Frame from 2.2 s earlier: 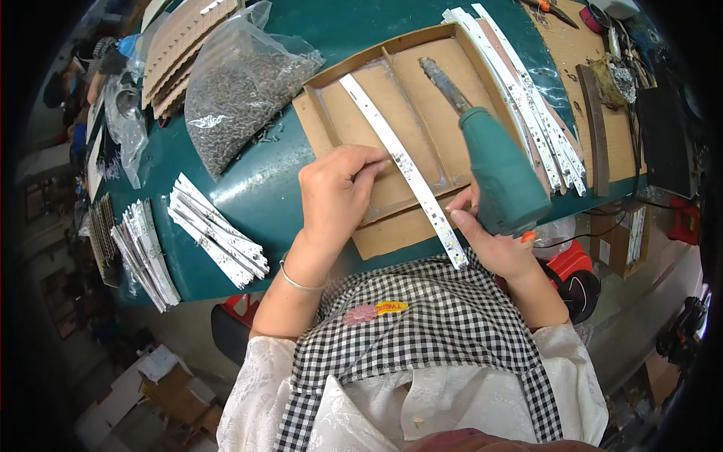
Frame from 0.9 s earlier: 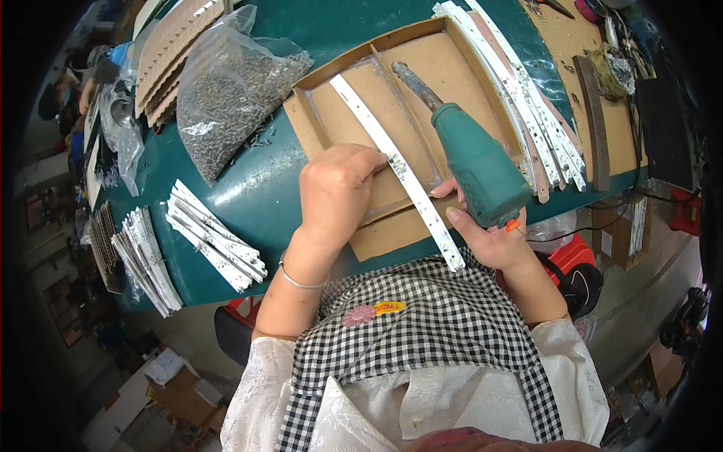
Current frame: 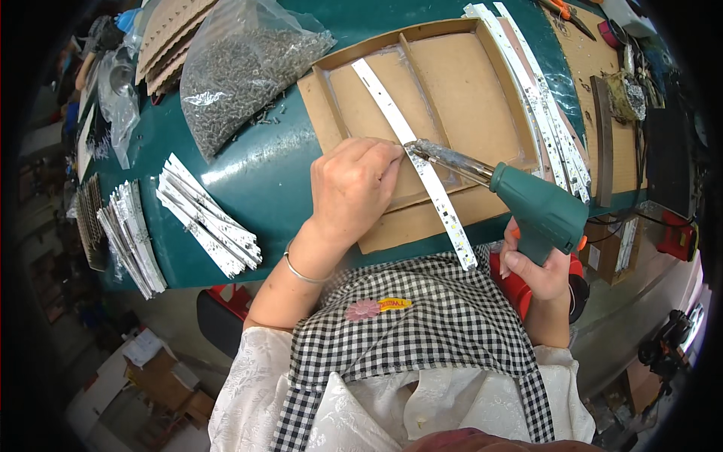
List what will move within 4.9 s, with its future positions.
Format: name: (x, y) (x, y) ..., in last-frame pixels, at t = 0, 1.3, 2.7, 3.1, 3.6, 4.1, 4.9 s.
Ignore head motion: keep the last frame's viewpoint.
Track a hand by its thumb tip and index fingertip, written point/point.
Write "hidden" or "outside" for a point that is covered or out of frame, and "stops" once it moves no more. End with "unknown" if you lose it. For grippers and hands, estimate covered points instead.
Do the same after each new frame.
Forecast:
green soldering gun: (529, 197) (590, 189) (604, 124) (660, 171) (619, 170) (570, 188) (536, 176)
white LED circuit strip: (419, 159) (419, 159) (296, 178) (186, 226) hidden hidden hidden
white LED circuit strip: hidden hidden hidden (586, 83) (487, 116) (451, 152) (436, 150)
left hand: (396, 154)/(395, 152) (395, 155)/(397, 154) (351, 291)/(358, 271) (224, 246)/(227, 233) (214, 251)/(216, 237) (234, 256)/(230, 237) (432, 194)/(446, 145)
right hand: (506, 260)/(515, 215) (551, 250)/(565, 191) (571, 154)/(589, 150) (605, 177)/(630, 158) (540, 215)/(580, 168) (500, 230)/(540, 186) (443, 217)/(459, 183)

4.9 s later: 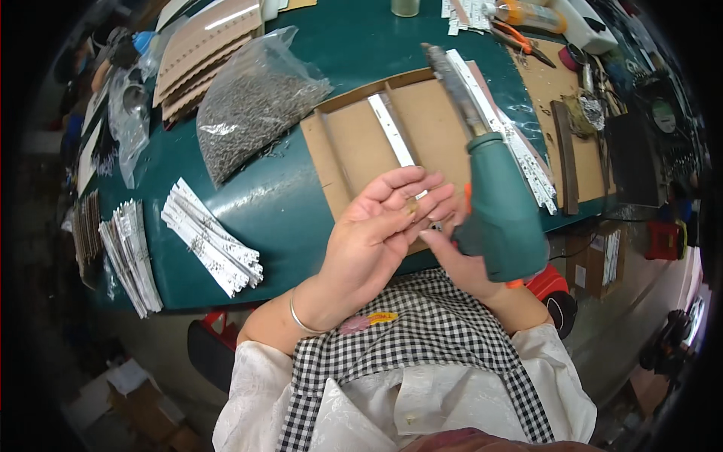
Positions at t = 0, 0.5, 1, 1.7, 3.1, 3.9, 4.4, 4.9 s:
green soldering gun: (499, 192) (528, 179) (516, 166) (499, 157) (465, 167) (464, 172) (521, 203) (517, 206)
tiny electronic component: (413, 203) (417, 206) (425, 213) (424, 221) (404, 175) stops
left hand: (410, 208)/(420, 170) (419, 211)/(431, 180) (410, 220)/(414, 208) (414, 226)/(411, 219) (392, 180)/(396, 170) stops
right hand: (423, 235)/(434, 204) (434, 231)/(469, 177) (431, 228)/(468, 167) (428, 229)/(461, 163) (440, 213)/(444, 193) (431, 221)/(441, 189) (503, 257)/(510, 210) (500, 260)/(505, 220)

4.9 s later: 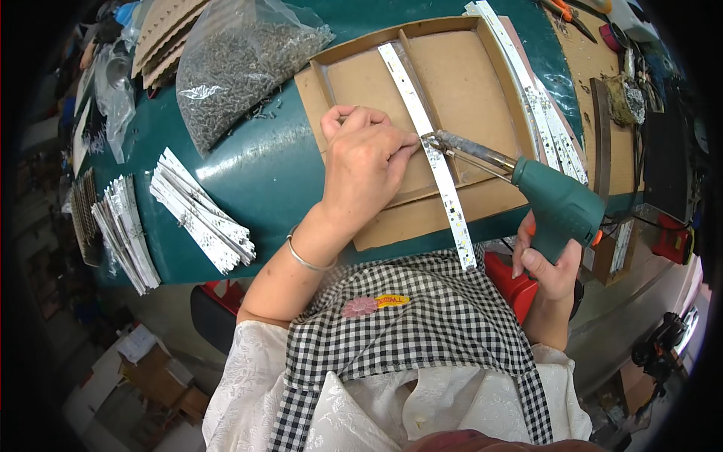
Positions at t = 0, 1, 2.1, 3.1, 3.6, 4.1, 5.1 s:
green soldering gun: (549, 192) (611, 196) (588, 128) (562, 188) (544, 193) (535, 141) (501, 141)
white LED circuit strip: (434, 151) (434, 151) (189, 215) (214, 193) stops
white LED circuit strip: hidden hidden hidden (437, 158) (409, 165) stops
tiny electronic component: hidden hidden hidden hidden hidden (422, 193) (398, 162)
left hand: (410, 148)/(412, 140) (398, 152)/(403, 135) (238, 241)/(243, 223) (240, 131)/(233, 129) (260, 144)/(252, 137) (415, 202)/(406, 188) (389, 175)/(391, 169)
right hand: (524, 253)/(533, 204) (568, 260)/(577, 193) (558, 161)/(583, 151) (491, 240)/(528, 192) (481, 235)/(506, 195) (455, 207)/(481, 149) (446, 197)/(451, 167)

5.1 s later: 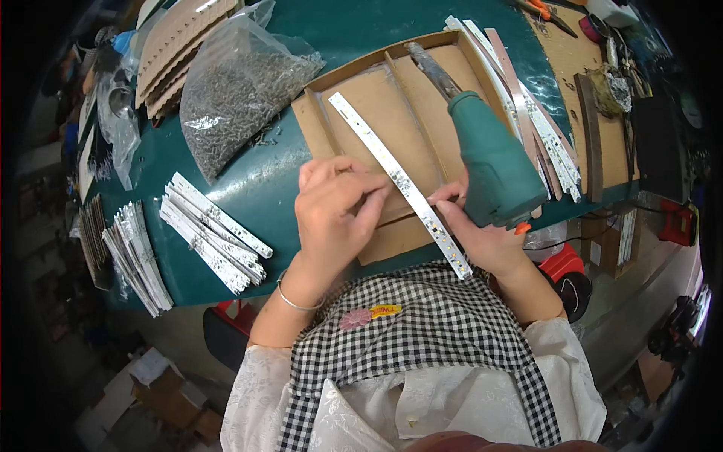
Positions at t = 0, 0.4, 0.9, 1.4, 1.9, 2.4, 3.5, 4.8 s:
green soldering gun: (488, 149) (484, 153) (480, 155) (535, 184) (527, 204) (532, 206) (575, 156) (613, 166)
white LED circuit strip: (403, 183) (403, 182) (404, 182) (405, 182) (405, 182) (405, 182) (402, 177) (201, 238)
left hand: (384, 191)/(385, 186) (379, 178)/(382, 172) (381, 181)/(385, 173) (383, 183)/(383, 178) (384, 182)/(384, 179) (386, 181)/(385, 182) (439, 259)/(450, 239) (227, 269)/(232, 252)
right hand: (440, 208)/(442, 179) (445, 212)/(452, 189) (443, 210)/(444, 194) (507, 248)/(516, 189) (510, 268)/(513, 217) (514, 267)/(520, 214) (543, 179)/(558, 171) (551, 233)/(582, 175)

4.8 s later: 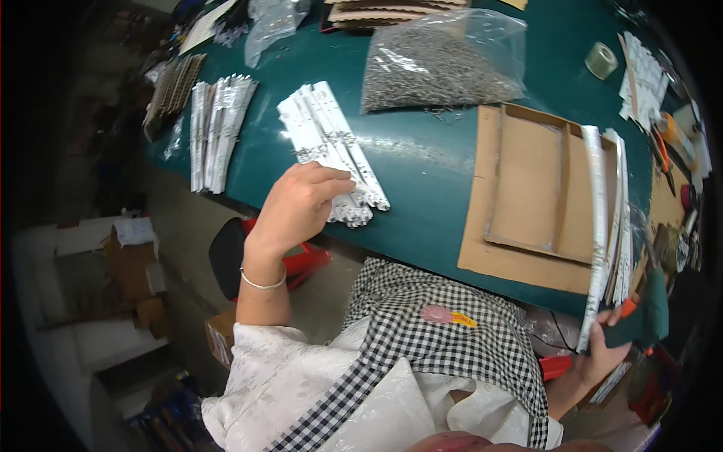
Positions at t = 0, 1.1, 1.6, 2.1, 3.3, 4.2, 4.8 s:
green soldering gun: (654, 297) (599, 280) (584, 270) (588, 263) (601, 289) (595, 294) (649, 301)
white LED circuit strip: (600, 237) (540, 228) stops
left hand: (331, 196)/(350, 185) (511, 181)/(515, 177) (528, 211)/(534, 206) stops
right hand: (592, 323)/(631, 294) (543, 295)/(566, 287) (540, 290)/(556, 272) (536, 287)/(563, 260) (569, 330)/(590, 294) (560, 335)/(583, 300) (605, 337)/(626, 293)

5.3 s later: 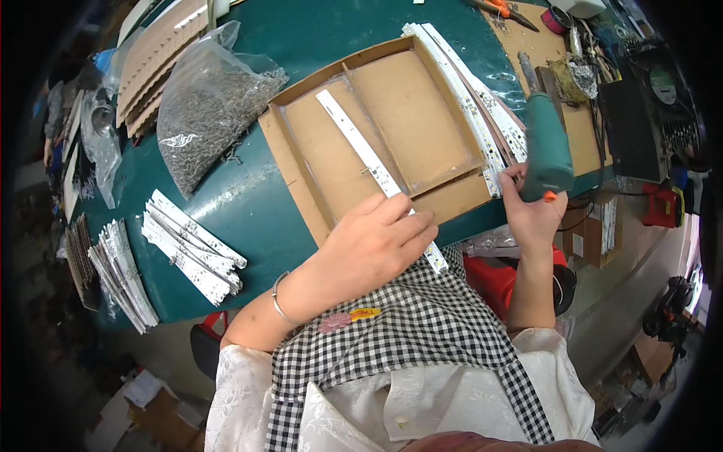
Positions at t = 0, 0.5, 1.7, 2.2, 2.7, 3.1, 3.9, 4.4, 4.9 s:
green soldering gun: (547, 138) (520, 126) (505, 154) (512, 164) (472, 178) (500, 194) (485, 176) (458, 165) (457, 190)
white LED circuit strip: (382, 177) (364, 173) (183, 252) hidden hidden hidden hidden hidden hidden
white LED circuit strip: hidden hidden (401, 165) (385, 164) (374, 169) (370, 174) stops
tiny electronic component: (367, 171) (346, 171) hidden hidden hidden hidden hidden hidden hidden
tiny electronic component: hidden hidden hidden hidden hidden (354, 201) (402, 212) (395, 210) (359, 164)
left hand: (410, 251)/(428, 230) (393, 270)/(398, 250) (204, 281)/(208, 265) (238, 163)/(239, 158) (249, 165)/(252, 160) (342, 203)/(345, 191) (391, 219)/(394, 210) (382, 219)/(382, 211) (352, 169)/(352, 164)
right hand: (503, 176)/(529, 147) (500, 163)/(526, 133) (459, 215)/(482, 180) (458, 219)/(473, 192) (426, 235)/(438, 210) (444, 233)/(459, 211) (408, 215)/(407, 204) (407, 210)/(414, 188) (438, 242)/(436, 191)

